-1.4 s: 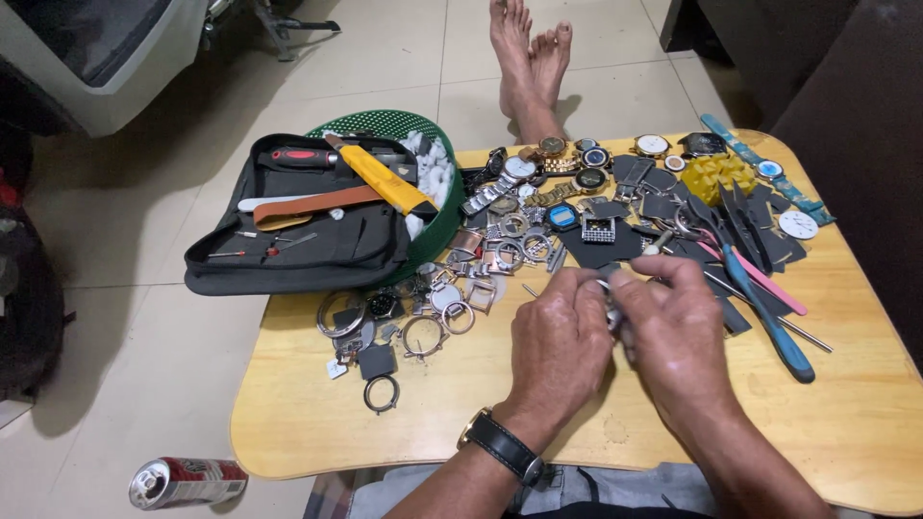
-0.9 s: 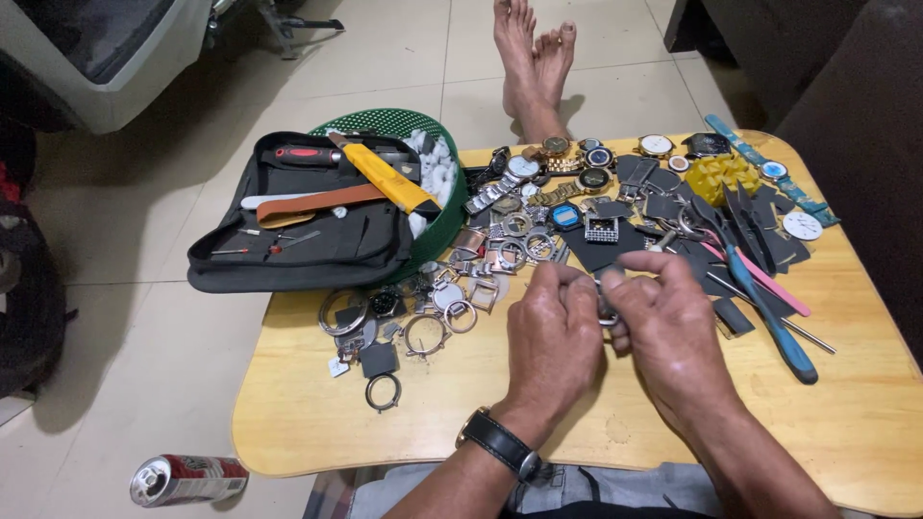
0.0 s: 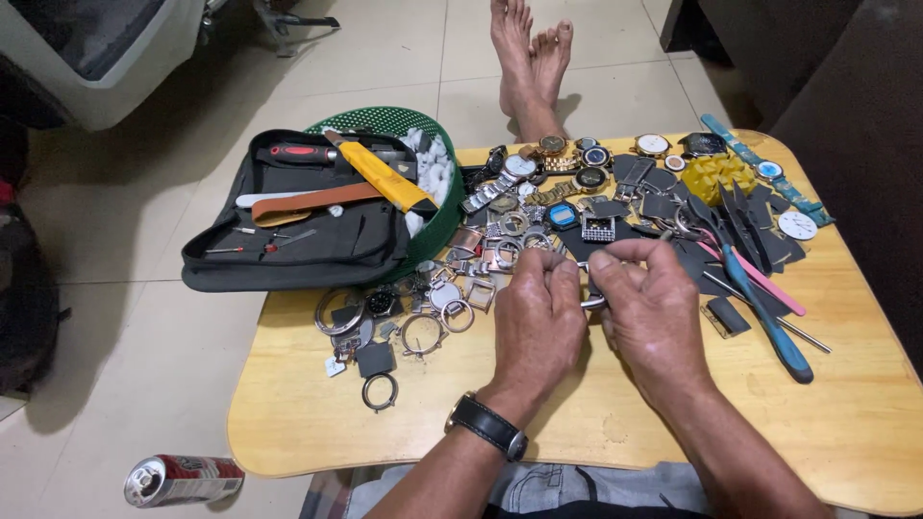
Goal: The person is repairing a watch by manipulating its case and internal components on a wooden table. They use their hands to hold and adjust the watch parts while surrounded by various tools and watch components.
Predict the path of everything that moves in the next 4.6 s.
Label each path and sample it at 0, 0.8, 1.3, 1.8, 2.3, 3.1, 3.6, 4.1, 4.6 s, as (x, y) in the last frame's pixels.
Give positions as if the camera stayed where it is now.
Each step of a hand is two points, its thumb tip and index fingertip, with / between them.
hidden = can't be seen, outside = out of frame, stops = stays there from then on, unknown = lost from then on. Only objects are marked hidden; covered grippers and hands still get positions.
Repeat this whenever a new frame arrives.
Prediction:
left hand: (561, 266)/(571, 272) (563, 263)/(576, 273) (562, 268)/(570, 276) (568, 272)/(574, 258) (571, 269)/(579, 271) (581, 273)/(583, 277) (569, 269)/(586, 274) (568, 273)/(582, 284) (578, 278)/(589, 268)
right hand: (599, 260)/(609, 249) (593, 267)/(610, 251) (611, 258)/(624, 249) (614, 265)/(629, 254) (604, 263)/(620, 250) (626, 256)/(636, 249) (606, 268)/(626, 252) (610, 258)/(622, 248) (613, 258)/(629, 249)

